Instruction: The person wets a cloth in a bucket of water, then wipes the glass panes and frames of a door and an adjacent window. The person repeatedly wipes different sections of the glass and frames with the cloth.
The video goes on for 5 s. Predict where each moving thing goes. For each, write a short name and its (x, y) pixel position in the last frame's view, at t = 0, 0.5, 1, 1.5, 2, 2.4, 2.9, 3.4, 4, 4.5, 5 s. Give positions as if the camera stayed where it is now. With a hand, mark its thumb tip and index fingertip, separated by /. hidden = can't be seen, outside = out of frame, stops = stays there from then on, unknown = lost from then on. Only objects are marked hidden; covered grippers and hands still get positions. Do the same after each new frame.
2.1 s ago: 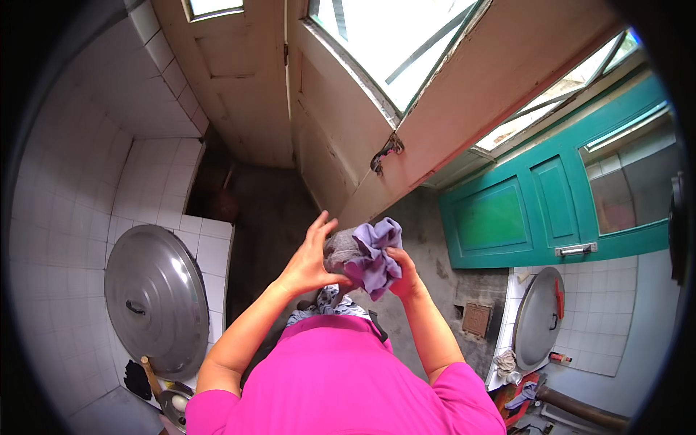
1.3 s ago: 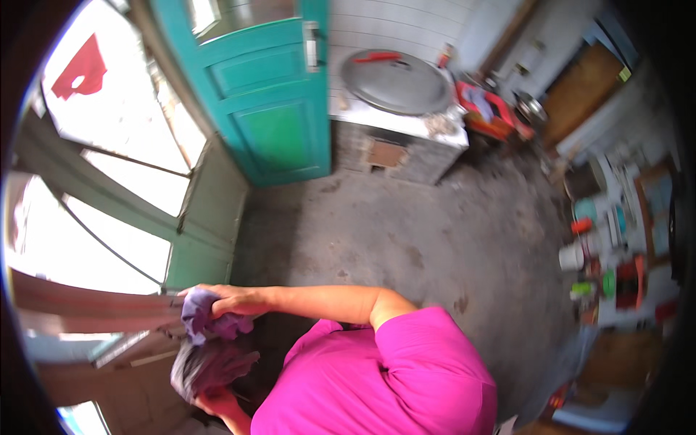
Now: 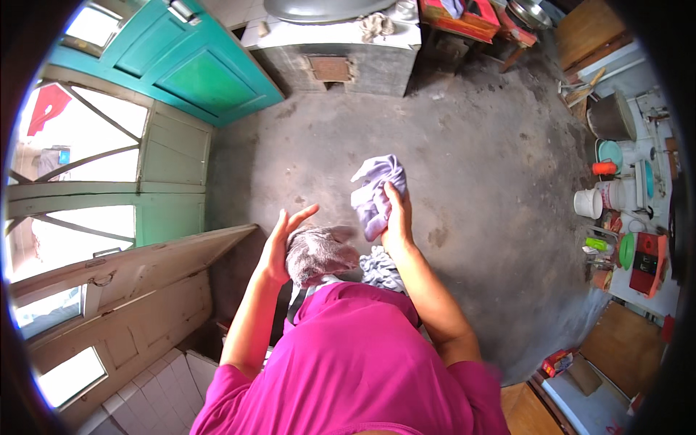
purple cloth: (377, 194) (334, 190) (326, 219) (434, 230) (478, 215) (467, 259) (449, 349) (460, 353) (358, 324) (289, 234) (238, 359)
grey cloth: (320, 253) (354, 230) (345, 258) (468, 267) (504, 241) (502, 269) (478, 345) (481, 334) (388, 301) (321, 209) (307, 203)
white plastic bucket: (588, 203) (588, 203) (588, 203) (588, 203) (582, 206) (572, 202) (541, 180) (490, 134) (330, 168) (309, 191) (337, 191)
left hand: (285, 209)/(316, 206) (340, 190)/(363, 199) (338, 213)/(331, 218) (454, 229)/(434, 239) (485, 210)/(465, 220) (485, 246)/(461, 261) (459, 339)/(442, 350) (459, 350)/(458, 341) (356, 324)/(371, 307) (286, 233)/(300, 221) (247, 357)/(236, 358)
right hand: (387, 183)/(383, 180) (451, 188)/(441, 187) (551, 245)/(548, 246) (571, 218)/(565, 216) (577, 220)/(572, 219) (566, 217)/(562, 216) (542, 199)/(537, 201) (503, 149)/(500, 152) (358, 175)/(360, 177) (337, 200)/(332, 201) (372, 185)/(375, 173)

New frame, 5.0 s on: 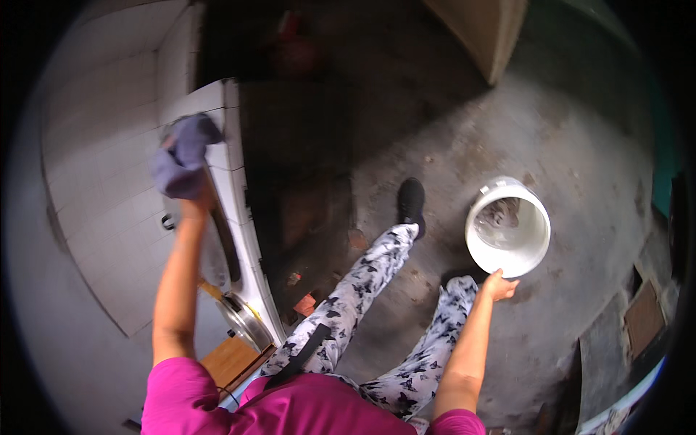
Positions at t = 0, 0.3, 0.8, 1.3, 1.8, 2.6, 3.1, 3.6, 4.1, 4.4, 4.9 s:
purple cloth: (185, 156) (173, 162) (202, 162) stops
left hand: (201, 158)/(188, 145) (177, 180)/(167, 161) (460, 237)/(460, 215) (485, 205)/(492, 214) (480, 202)/(472, 194) (473, 205)/(470, 202) (479, 200)/(487, 217) (471, 202)/(464, 200) (480, 201)/(472, 203) (483, 217)/(489, 222) (489, 206)/(470, 215)
right hand: (503, 274)/(515, 281) (484, 228)/(493, 214) (485, 204)/(491, 198) (482, 214)/(489, 216) (486, 220)/(505, 206) (505, 209)/(510, 212) (473, 221)/(473, 227) (489, 237)/(493, 234) (484, 222)/(487, 221) (493, 214)/(493, 222) (484, 222)/(492, 221)

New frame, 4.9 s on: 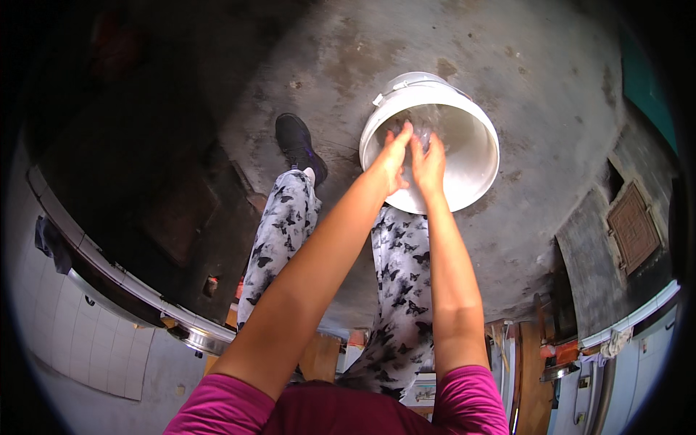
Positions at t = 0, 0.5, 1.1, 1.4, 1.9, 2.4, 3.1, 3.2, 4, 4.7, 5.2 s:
grey cloth: (422, 130) (426, 156) (437, 140) (439, 165) (440, 190) (430, 181) (438, 210) (438, 213) (460, 316) outside hidden
left hand: (412, 122)/(388, 135) (420, 136)/(431, 151) (433, 167)/(415, 150) (447, 178)/(449, 176) (442, 184)/(452, 195) (438, 199)/(428, 186) (445, 238)/(409, 209) (444, 242)/(409, 211) (433, 343)/(435, 304) outside unknown
right hand: (410, 141)/(422, 136) (451, 145)/(441, 136) (424, 128)/(431, 118) (469, 136)/(437, 126) (463, 137)/(449, 122) (435, 125)/(429, 137) (449, 157)/(438, 167) (451, 159)/(441, 168) (463, 310)/(449, 280) outside unknown

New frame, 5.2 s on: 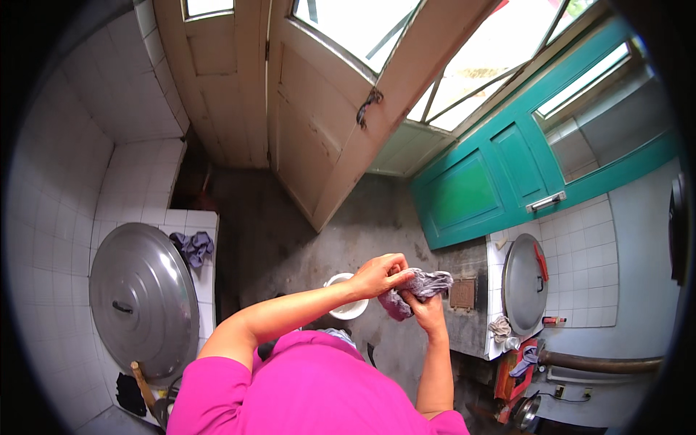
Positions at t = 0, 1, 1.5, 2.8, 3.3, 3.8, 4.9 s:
grey cloth: (414, 290) (403, 178) (466, 198) (408, 39) hidden hidden hidden
left hand: (409, 276)/(403, 272) (392, 168)/(388, 171) (403, 181)/(410, 175) (389, 59)/(413, 27) unknown
right hand: (409, 292)/(412, 279) (400, 199)/(404, 191) (495, 173)/(488, 179) (451, 87)/(457, 83) (444, 100)/(455, 94) (433, 124)/(441, 113) (434, 125)/(447, 117)

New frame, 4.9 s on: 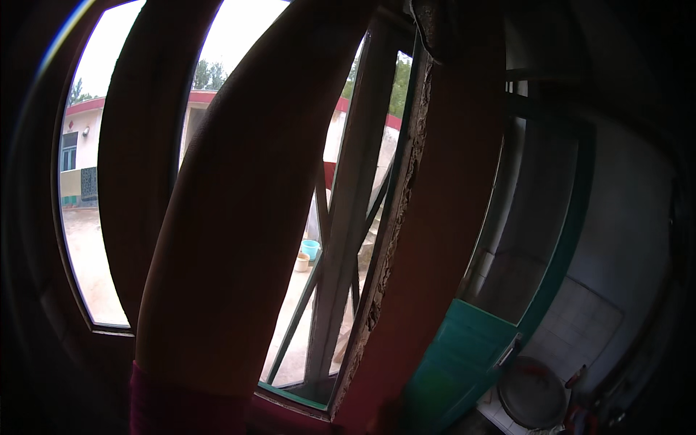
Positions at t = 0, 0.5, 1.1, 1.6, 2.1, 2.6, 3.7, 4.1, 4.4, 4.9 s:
grey cloth: (433, 27) (382, 231) (303, 370) (277, 372) (256, 372) (403, 99) (227, 357) (267, 342) (303, 328) (303, 310)
left hand: outside (385, 198)/(410, 174) (310, 368)/(326, 372) outside (267, 398)/(281, 381) (371, 35)/outside (237, 368)/(238, 347) (310, 52)/(303, 13) (315, 353)/(335, 343) (304, 320)/(326, 328)
right hand: (381, 400)/(388, 383) (394, 396)/(402, 380) (389, 385)/(397, 369) (389, 399)/(399, 383) (394, 388)/(405, 372) (387, 401)/(400, 384) (407, 379)/(409, 364) (402, 377)/(406, 364) (408, 377)/(409, 368) (384, 389)/(392, 368)

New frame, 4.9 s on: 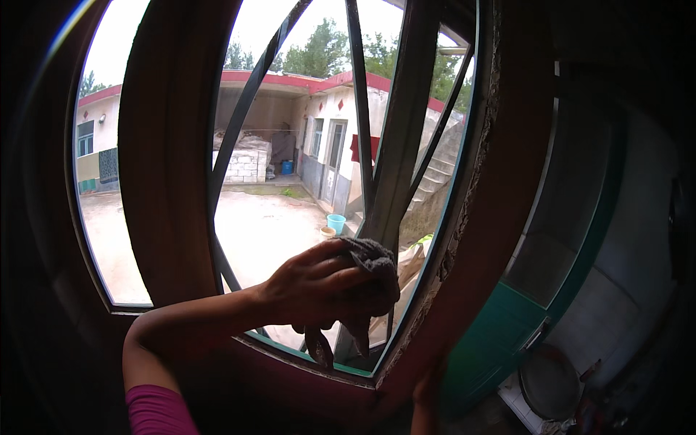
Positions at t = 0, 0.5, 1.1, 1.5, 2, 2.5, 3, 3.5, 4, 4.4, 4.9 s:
grey cloth: (361, 285) outside (408, 19) (359, 321) (402, 76) (417, 159) (343, 316) (325, 279) (301, 226) (275, 73) (247, 281)
left hand: (360, 296)/(388, 303) outside outside (364, 345)/(392, 337) (383, 58)/(401, 17) (429, 150)/(437, 123) (336, 326)/(367, 332) (386, 36)/(392, 27) (298, 223)/(312, 206) (269, 75)/(271, 51) (254, 299)/(256, 280)
right hand: (422, 369)/(432, 348) (411, 363)/(413, 352) (415, 366)/(418, 348) (423, 344)/(411, 341) (414, 352)/(424, 336) (417, 353)/(427, 339) (428, 335)/(417, 335) (436, 337)/(429, 328) (450, 323)/(444, 308) (451, 329)/(451, 314) (452, 322)/(445, 308)

